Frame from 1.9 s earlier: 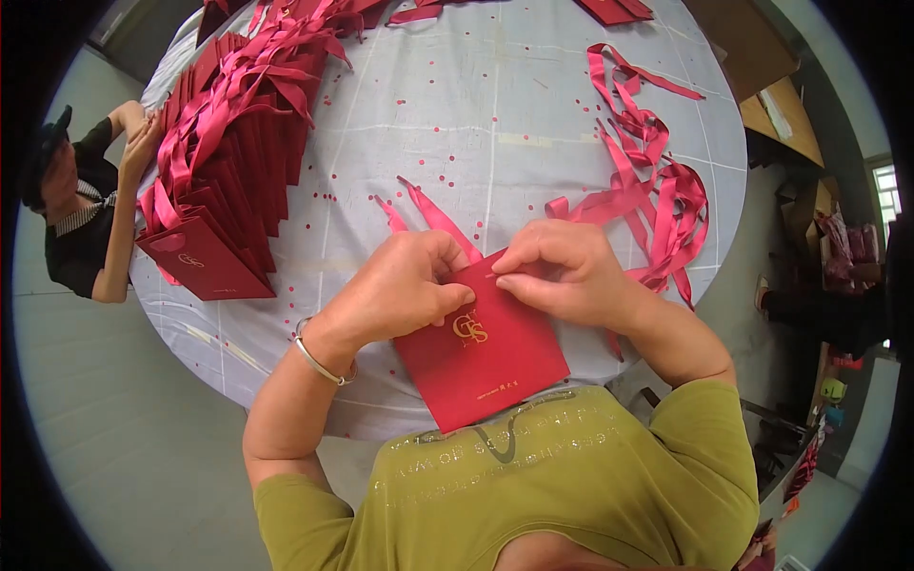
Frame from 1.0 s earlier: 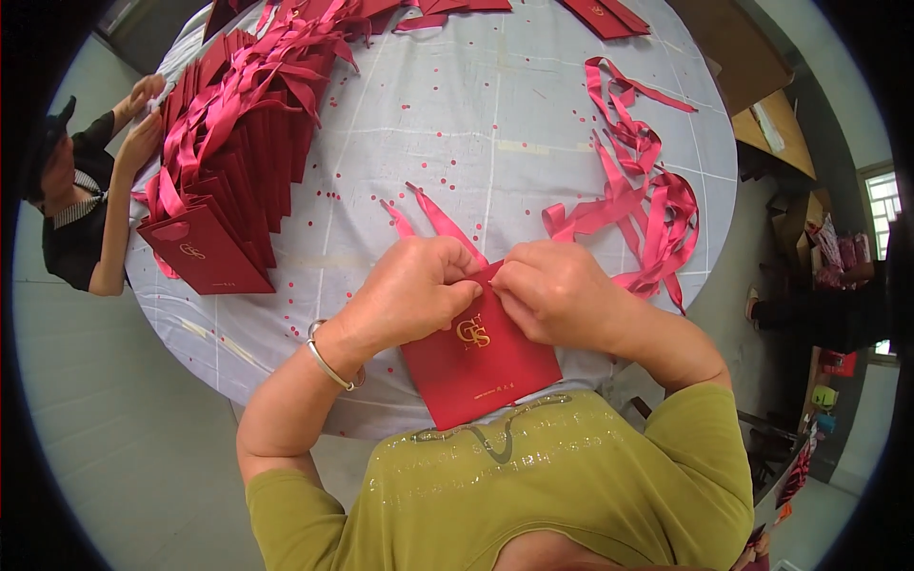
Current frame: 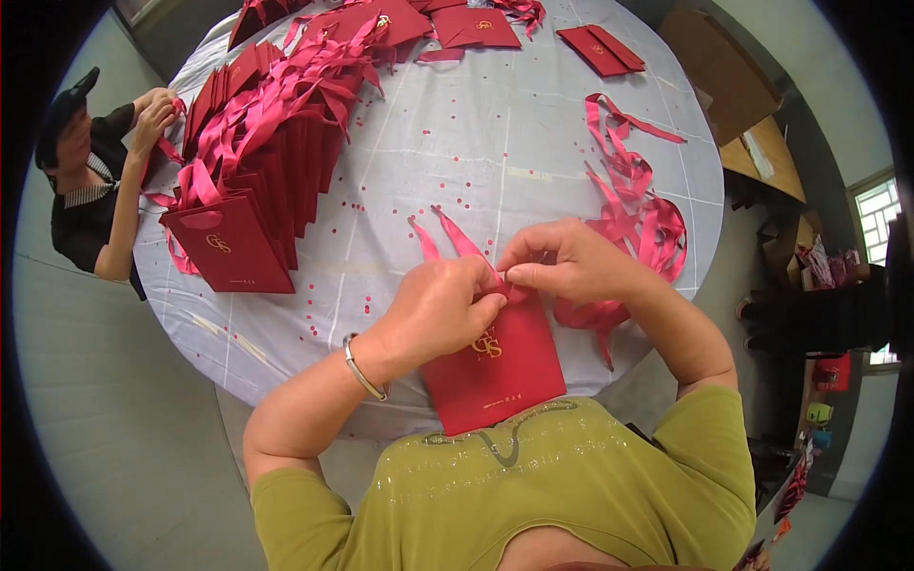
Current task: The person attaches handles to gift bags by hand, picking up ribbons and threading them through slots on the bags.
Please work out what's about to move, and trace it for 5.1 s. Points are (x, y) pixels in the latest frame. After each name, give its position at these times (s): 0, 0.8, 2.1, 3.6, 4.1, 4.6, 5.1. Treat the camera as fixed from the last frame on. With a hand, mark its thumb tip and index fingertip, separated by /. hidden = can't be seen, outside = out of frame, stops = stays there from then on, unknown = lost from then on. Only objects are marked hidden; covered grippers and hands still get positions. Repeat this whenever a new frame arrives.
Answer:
pink satin ribbon: (568, 307) (546, 302) (536, 280) (538, 287) (567, 275) (571, 266) (558, 250)
left hand: (495, 301)/(484, 287) (505, 306)/(485, 291) (503, 307)/(488, 296) (501, 302)/(488, 293) (496, 297)/(482, 297) (489, 295)/(488, 294) (470, 305)/(480, 297)
right hand: (512, 280)/(506, 280) (490, 285)/(482, 278) (461, 227)/(468, 206) (545, 298)/(530, 272) (620, 275)/(609, 258) (619, 225)/(600, 216) (513, 298)/(495, 283)

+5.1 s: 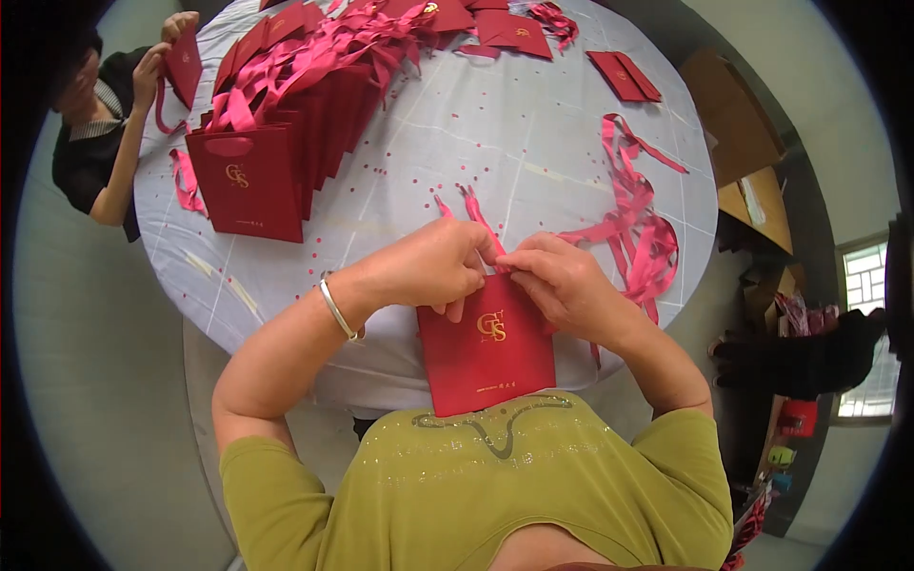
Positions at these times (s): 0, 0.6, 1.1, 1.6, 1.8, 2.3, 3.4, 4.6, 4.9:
pink satin ribbon: (568, 238) (554, 235) (551, 243) (552, 245) (550, 244) (553, 242) (509, 326) (481, 291) (488, 281)
left hand: (477, 278)/(487, 273) (442, 282)/(455, 284) (447, 287)/(452, 290) (450, 286)/(454, 289) (445, 287)/(449, 292) (450, 292)/(451, 293) (448, 304)/(463, 294) (447, 311)/(448, 278) (450, 286)/(441, 269)
right hand: (520, 277)/(505, 260) (509, 277)/(498, 255) (475, 301)/(476, 291) (474, 302)/(475, 302) (473, 296)/(473, 291) (465, 298)/(471, 288) (454, 298)/(442, 284) (444, 181)/(451, 175) (502, 205)/(517, 205)

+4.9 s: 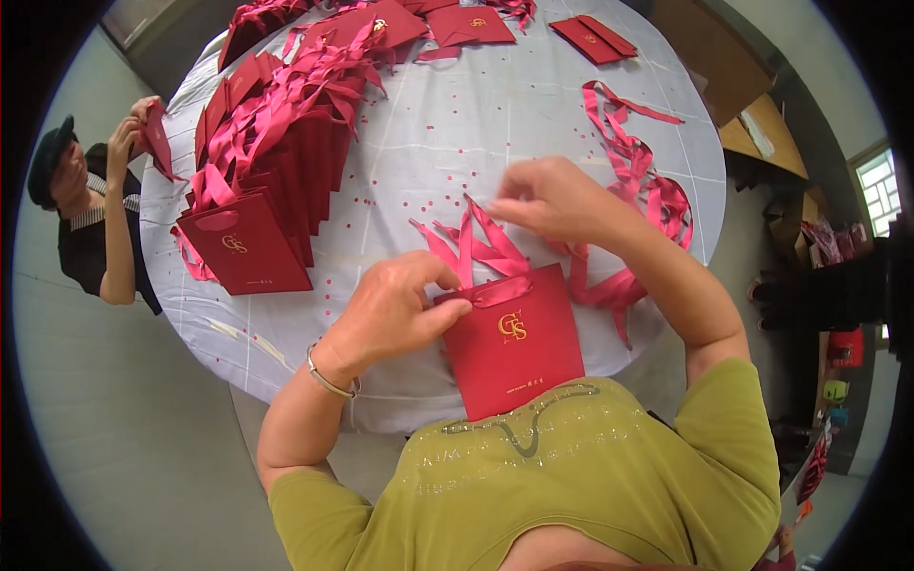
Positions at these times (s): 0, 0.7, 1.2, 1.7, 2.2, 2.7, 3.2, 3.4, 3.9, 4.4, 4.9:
red paper gift bag: (511, 340) (492, 258) (216, 261) (244, 272) stops
pink satin ribbon: (497, 291) (474, 202) (178, 227) (215, 245) stops
left hand: (461, 304)/(448, 289) (405, 200)/(426, 235) (431, 227)/(435, 238) (434, 228)/(435, 239) (418, 240)/(420, 243) (435, 234)/(413, 244) (432, 233)/(421, 243) (435, 232)/(425, 242) (437, 233)/(430, 241) (447, 230)/(438, 238) (447, 228)/(438, 235)
right hand: (494, 211)/(511, 206) (542, 199)/(534, 177) (223, 203)/(222, 194) (369, 218)/(368, 205) (627, 205)/(629, 203) (552, 104)/(557, 98) (544, 53)/(564, 48) (492, 44)/(515, 37) (471, 47)/(491, 48) (466, 34)/(475, 33) (513, 15)/(516, 18)

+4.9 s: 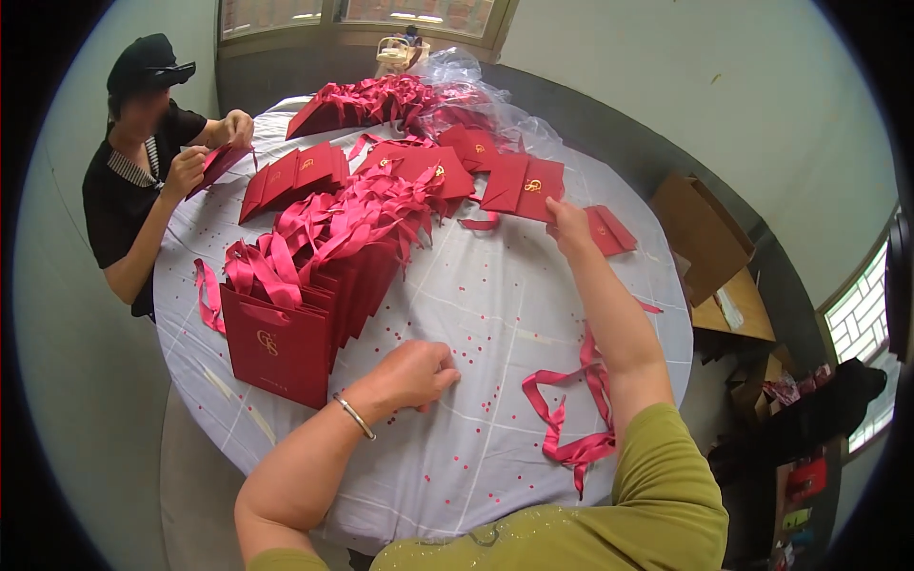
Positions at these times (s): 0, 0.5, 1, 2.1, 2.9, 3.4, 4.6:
red paper gift bag: (523, 187) (497, 424) (488, 444) (486, 476) (480, 475) (482, 475) (487, 470)
pink satin ribbon: (544, 394) (544, 394) (544, 394) (525, 392) (532, 366) (556, 348) (555, 353)
left hand: (456, 377)/(445, 381) (446, 319)/(452, 340) (470, 409)/(477, 387) (473, 445)/(470, 431) (480, 439)/(473, 431) (481, 431)/(484, 437) (486, 431)/(487, 431)
right hand: (547, 198)/(547, 201) (522, 370)/(520, 372) (499, 391)/(500, 382) (545, 382)/(528, 366) (536, 388)/(536, 383) (517, 414)/(513, 404) (523, 433)/(521, 428)

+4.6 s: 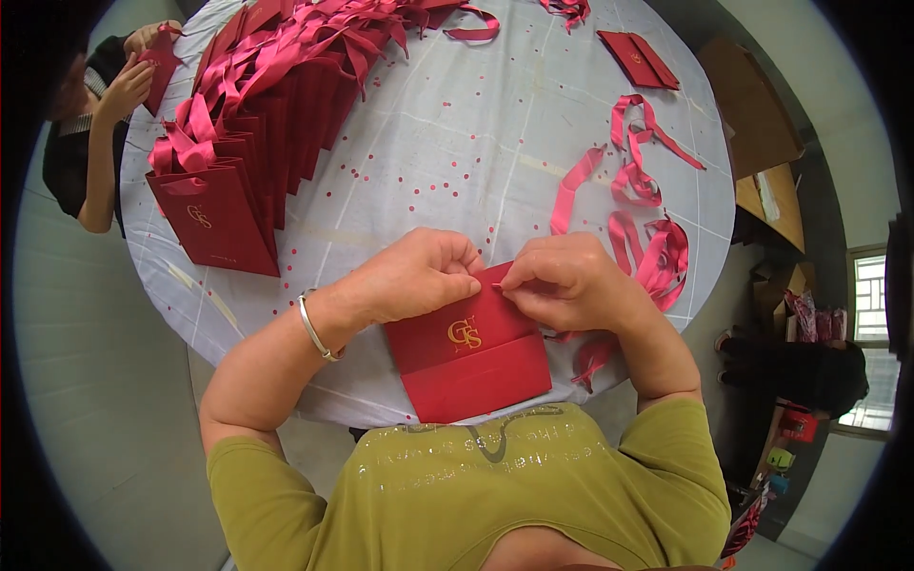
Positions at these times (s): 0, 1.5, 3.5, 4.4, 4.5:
red paper gift bag: (467, 344) (481, 363) (467, 348) (475, 361) (478, 360)
pink satin ribbon: (570, 188) (579, 200) (556, 219) (489, 275) (491, 276)
left hand: (474, 286)/(477, 286) (498, 302)/(485, 288) (483, 287)/(468, 281) (450, 299)/(467, 290) (446, 299)/(461, 293)
right hand: (519, 293)/(516, 287) (501, 281)/(490, 275) (592, 130)/(560, 130) (499, 281)/(494, 276) (502, 282)/(497, 276)

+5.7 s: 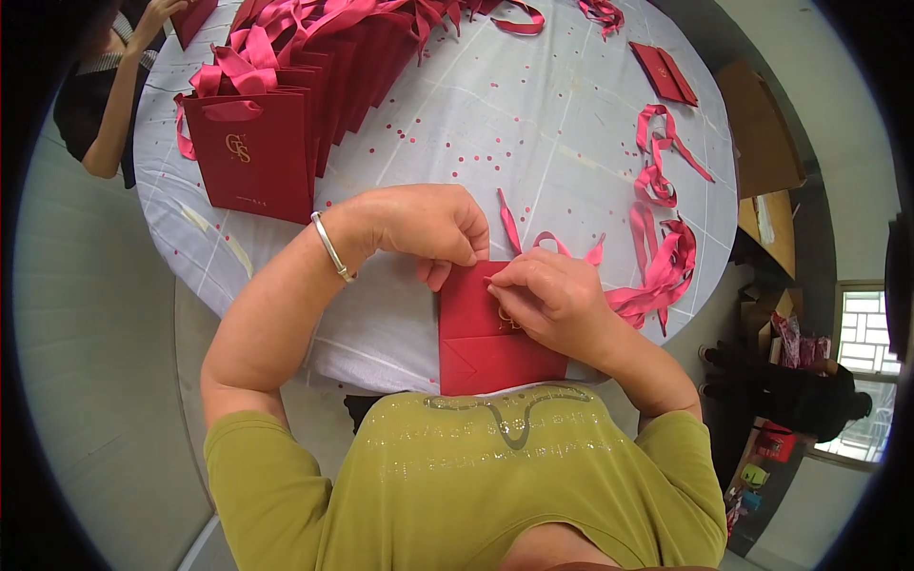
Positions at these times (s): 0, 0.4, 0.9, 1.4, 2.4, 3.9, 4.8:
red paper gift bag: (500, 328) (502, 330) (500, 333) (508, 329) (507, 328) (522, 334) (510, 329)
pink satin ribbon: (550, 243) (549, 242) (511, 232) (535, 261) (535, 260) (510, 338) (493, 300)
left hand: (469, 263)/(470, 272) (467, 263)/(472, 272) (469, 265)/(468, 276) (471, 282)/(492, 265) (479, 286)/(475, 279) (474, 283)/(478, 278) (457, 291)/(454, 264)
right hand: (499, 288)/(502, 281) (495, 290)/(505, 285) (490, 276)/(496, 272) (513, 299)/(495, 251) (554, 258)/(525, 227) (487, 276)/(477, 256) (466, 202)/(466, 192)

